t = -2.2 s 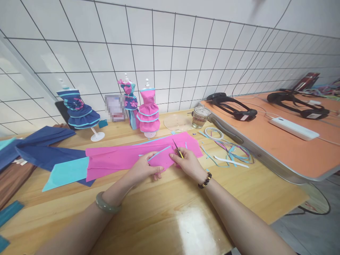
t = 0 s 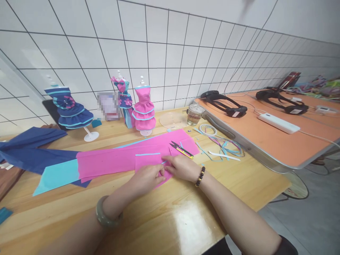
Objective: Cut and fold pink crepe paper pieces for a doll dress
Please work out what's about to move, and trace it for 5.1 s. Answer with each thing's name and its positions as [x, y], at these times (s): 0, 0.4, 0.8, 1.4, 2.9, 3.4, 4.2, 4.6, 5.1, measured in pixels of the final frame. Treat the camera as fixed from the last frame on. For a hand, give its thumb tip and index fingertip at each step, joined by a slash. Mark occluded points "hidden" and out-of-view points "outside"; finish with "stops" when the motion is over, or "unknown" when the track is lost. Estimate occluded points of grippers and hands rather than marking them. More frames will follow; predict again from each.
small pink crepe paper piece with blue trim: [162, 175] [163, 176] [161, 176] [165, 172] [165, 174] [162, 176] [164, 162] [153, 152] [148, 145]
yellow and black thread snips: [182, 150] [182, 150] [182, 150] [182, 150] [182, 150] [182, 150] [182, 150] [179, 147] [179, 144]
left hand: [164, 176]/[162, 180] [165, 178]/[162, 180] [167, 180]/[166, 178] [166, 183]/[164, 179] [164, 182]/[165, 178] [158, 171]/[154, 173] [161, 160]/[160, 160] [157, 155]/[156, 153] [155, 151]/[154, 148]
right hand: [167, 166]/[162, 159] [168, 160]/[166, 158] [169, 176]/[164, 174] [177, 192]/[171, 178] [178, 191]/[172, 181] [178, 190]/[172, 182] [191, 167]/[185, 161] [183, 152]/[181, 151] [184, 147]/[180, 141]

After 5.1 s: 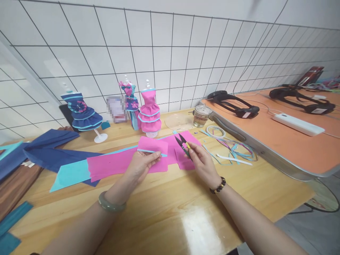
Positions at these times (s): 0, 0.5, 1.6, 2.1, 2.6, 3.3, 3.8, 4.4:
small pink crepe paper piece with blue trim: [153, 147] [149, 147] [158, 151] [157, 151] [157, 151] [157, 151] [157, 151] [170, 158]
yellow and black thread snips: [184, 147] [175, 158] [179, 166] [179, 166] [179, 165] [179, 165] [179, 162] [193, 147]
left hand: [161, 153]/[159, 150] [158, 150]/[156, 147] [167, 156]/[164, 151] [168, 156]/[164, 152] [167, 157]/[164, 152] [168, 157]/[166, 151] [167, 156]/[164, 151] [176, 165]/[175, 160]
right hand: [190, 150]/[186, 143] [176, 161]/[174, 167] [179, 158]/[176, 168] [179, 157]/[177, 170] [178, 157]/[175, 167] [178, 157]/[176, 166] [180, 155]/[176, 165] [189, 148]/[184, 144]

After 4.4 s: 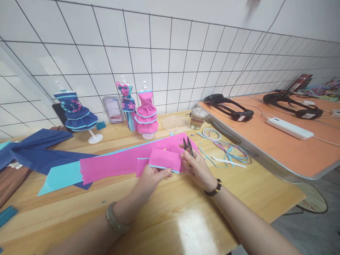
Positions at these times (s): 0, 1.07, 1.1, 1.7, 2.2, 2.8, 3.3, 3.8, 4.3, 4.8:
small pink crepe paper piece with blue trim: [165, 160] [166, 167] [166, 167] [173, 175] [172, 167] [177, 190] [176, 189] [171, 189] [163, 192] [165, 190]
yellow and black thread snips: [189, 149] [187, 152] [186, 152] [185, 154] [188, 155] [191, 157] stops
left hand: [172, 168]/[170, 162] [162, 159]/[165, 158] [162, 159]/[165, 158] [164, 163]/[171, 163] [171, 167]/[172, 161] [174, 172]/[175, 180] [177, 177]/[176, 183] [169, 188]/[168, 190] [153, 190]/[148, 190] [162, 203]/[162, 200]
right hand: [185, 151]/[180, 147] [179, 156]/[178, 149] [180, 155]/[179, 149] [181, 157]/[177, 151] [175, 163]/[174, 151] [173, 170]/[170, 159] [171, 171]/[169, 160] [173, 168]/[170, 161] [173, 176]/[165, 169] [172, 176]/[165, 170]

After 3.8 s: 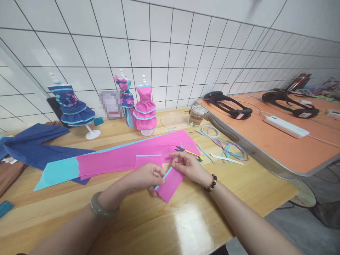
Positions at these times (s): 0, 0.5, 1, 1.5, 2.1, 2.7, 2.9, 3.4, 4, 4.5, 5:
small pink crepe paper piece with blue trim: [169, 185] [161, 188] [163, 186] [163, 187] [159, 183] [157, 186] [157, 186] [161, 186] stops
small light blue paper scrap: [171, 130] [171, 130] [171, 130] [171, 130] [171, 130] [171, 130] [171, 130] [171, 130] [173, 127] [177, 122] [203, 155]
left hand: [168, 184]/[167, 185] [151, 186]/[146, 186] [160, 198]/[160, 195] [155, 197]/[155, 201] [152, 197]/[149, 202] [153, 199]/[149, 204] [155, 200]/[150, 203] [154, 196]/[153, 198] [147, 187]/[149, 190] [145, 184]/[149, 187] [144, 185]/[147, 190]
right hand: [171, 164]/[168, 157] [171, 172]/[164, 165] [171, 172]/[163, 166] [169, 172]/[165, 165] [163, 188]/[162, 191] [162, 197]/[166, 195] [162, 191]/[166, 194] [179, 151]/[177, 153] [167, 128]/[168, 126] [178, 121]/[177, 125] [205, 155]/[205, 153]

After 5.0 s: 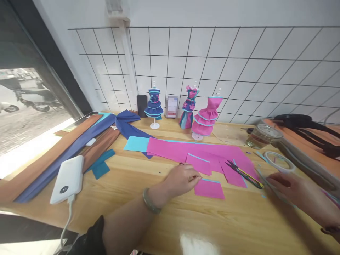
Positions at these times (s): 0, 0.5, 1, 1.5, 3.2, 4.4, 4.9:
small light blue paper scrap: [265, 181] [265, 187] [299, 202] [290, 198] [296, 205] stops
left hand: [200, 178]/[199, 183] [199, 175]/[199, 179] [199, 173]/[200, 177] [199, 173]/[199, 177] [116, 151]/[113, 147] [111, 147]/[114, 145] [118, 152]/[117, 150]
right hand: [268, 182]/[268, 180] [271, 199]/[265, 188] [311, 212]/[306, 210] [301, 205]/[298, 202] [284, 216]/[279, 207] stops

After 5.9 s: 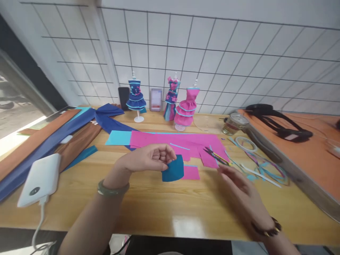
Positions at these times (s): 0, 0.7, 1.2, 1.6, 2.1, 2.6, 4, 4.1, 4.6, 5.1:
short dark teal crepe paper strip: [173, 169] [194, 184] [192, 174] [193, 163] [193, 163] [193, 162] [192, 159] stops
left hand: [170, 169]/[175, 160] [183, 188]/[186, 176] [183, 168]/[176, 174] [178, 159]/[178, 157] [174, 159]/[176, 160] [172, 158]/[176, 159] [173, 153]/[175, 152] [174, 153]/[175, 153] [174, 151]/[175, 150] [172, 151]/[175, 148]
right hand: [224, 178]/[220, 168] [196, 183]/[197, 184] [203, 174]/[205, 177] [209, 165]/[209, 165] [212, 166]/[211, 165] [213, 165]/[211, 164] [212, 159]/[207, 157] [212, 159]/[207, 160] [211, 160]/[206, 157] [213, 162]/[209, 157]

